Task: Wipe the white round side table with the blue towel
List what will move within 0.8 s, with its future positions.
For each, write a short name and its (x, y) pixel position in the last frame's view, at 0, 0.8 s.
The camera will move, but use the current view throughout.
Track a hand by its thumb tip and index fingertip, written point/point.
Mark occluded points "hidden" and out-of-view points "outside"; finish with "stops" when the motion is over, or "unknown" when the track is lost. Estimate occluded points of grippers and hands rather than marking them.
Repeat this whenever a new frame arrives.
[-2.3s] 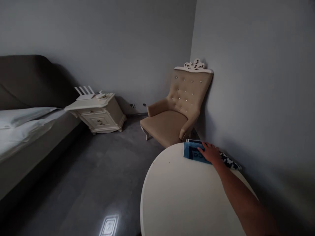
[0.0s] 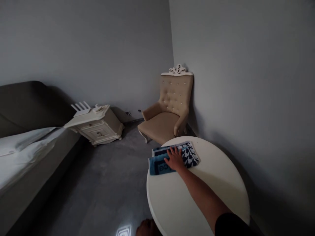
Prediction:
blue patterned towel: (174, 158) (200, 160)
left hand: (155, 235)/(157, 228) (152, 222)/(154, 228)
right hand: (165, 158)/(168, 150) (189, 158)/(192, 150)

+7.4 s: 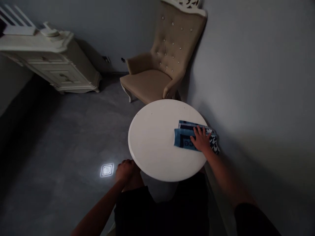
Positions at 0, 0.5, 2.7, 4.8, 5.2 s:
blue patterned towel: (196, 137) (192, 115) (181, 168) (178, 116) (177, 114)
right hand: (191, 136)/(194, 128) (187, 111)/(191, 106) (175, 170)/(178, 157) (170, 113)/(175, 108) (170, 112)/(174, 107)

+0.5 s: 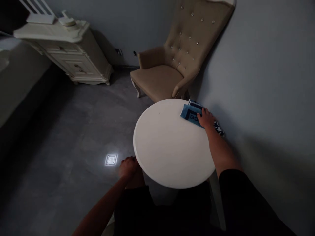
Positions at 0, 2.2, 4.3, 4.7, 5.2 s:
blue patterned towel: (203, 118) (186, 175) (188, 118) (187, 116) (177, 175)
right hand: (198, 114)/(203, 109) (179, 176)/(183, 162) (179, 114)/(185, 109) (179, 113)/(185, 107) (171, 173)/(174, 160)

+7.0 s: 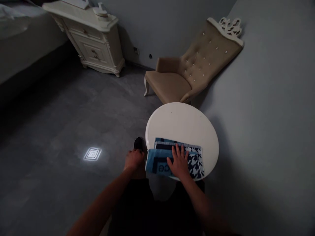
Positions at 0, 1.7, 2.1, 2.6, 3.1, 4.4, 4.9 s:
blue patterned towel: (175, 159) (178, 141) (181, 111) (169, 132) (162, 149) (171, 159) (198, 167)
right hand: (170, 153)/(174, 143) (170, 140)/(175, 131) (174, 106)/(179, 103) (161, 131)/(166, 123) (153, 148)/(158, 136) (158, 170)/(158, 155) (200, 166)/(205, 157)

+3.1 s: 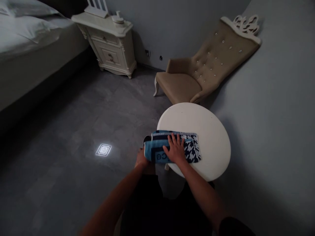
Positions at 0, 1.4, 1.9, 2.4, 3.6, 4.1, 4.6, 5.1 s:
blue patterned towel: (172, 147) (181, 158) (208, 168) (221, 139) (168, 115) (171, 150) (204, 171) (218, 151)
right hand: (164, 145)/(169, 135) (168, 167)/(169, 153) (210, 167)/(216, 158) (226, 137)/(229, 136) (160, 111)/(161, 111) (161, 159)/(156, 153) (202, 171)/(203, 160) (226, 149)/(232, 148)

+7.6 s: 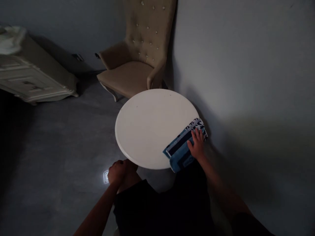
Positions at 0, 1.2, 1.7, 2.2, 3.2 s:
blue patterned towel: (186, 145) (150, 99) (125, 134) (144, 156) (188, 145)
left hand: (125, 161)/(125, 165) (122, 161)/(125, 160) (119, 165)/(121, 167) (119, 166)/(121, 168) (126, 160)/(126, 164)
right hand: (189, 141)/(191, 131) (144, 91)/(149, 92) (110, 136)/(112, 131) (138, 170)/(128, 162) (189, 138)/(192, 129)

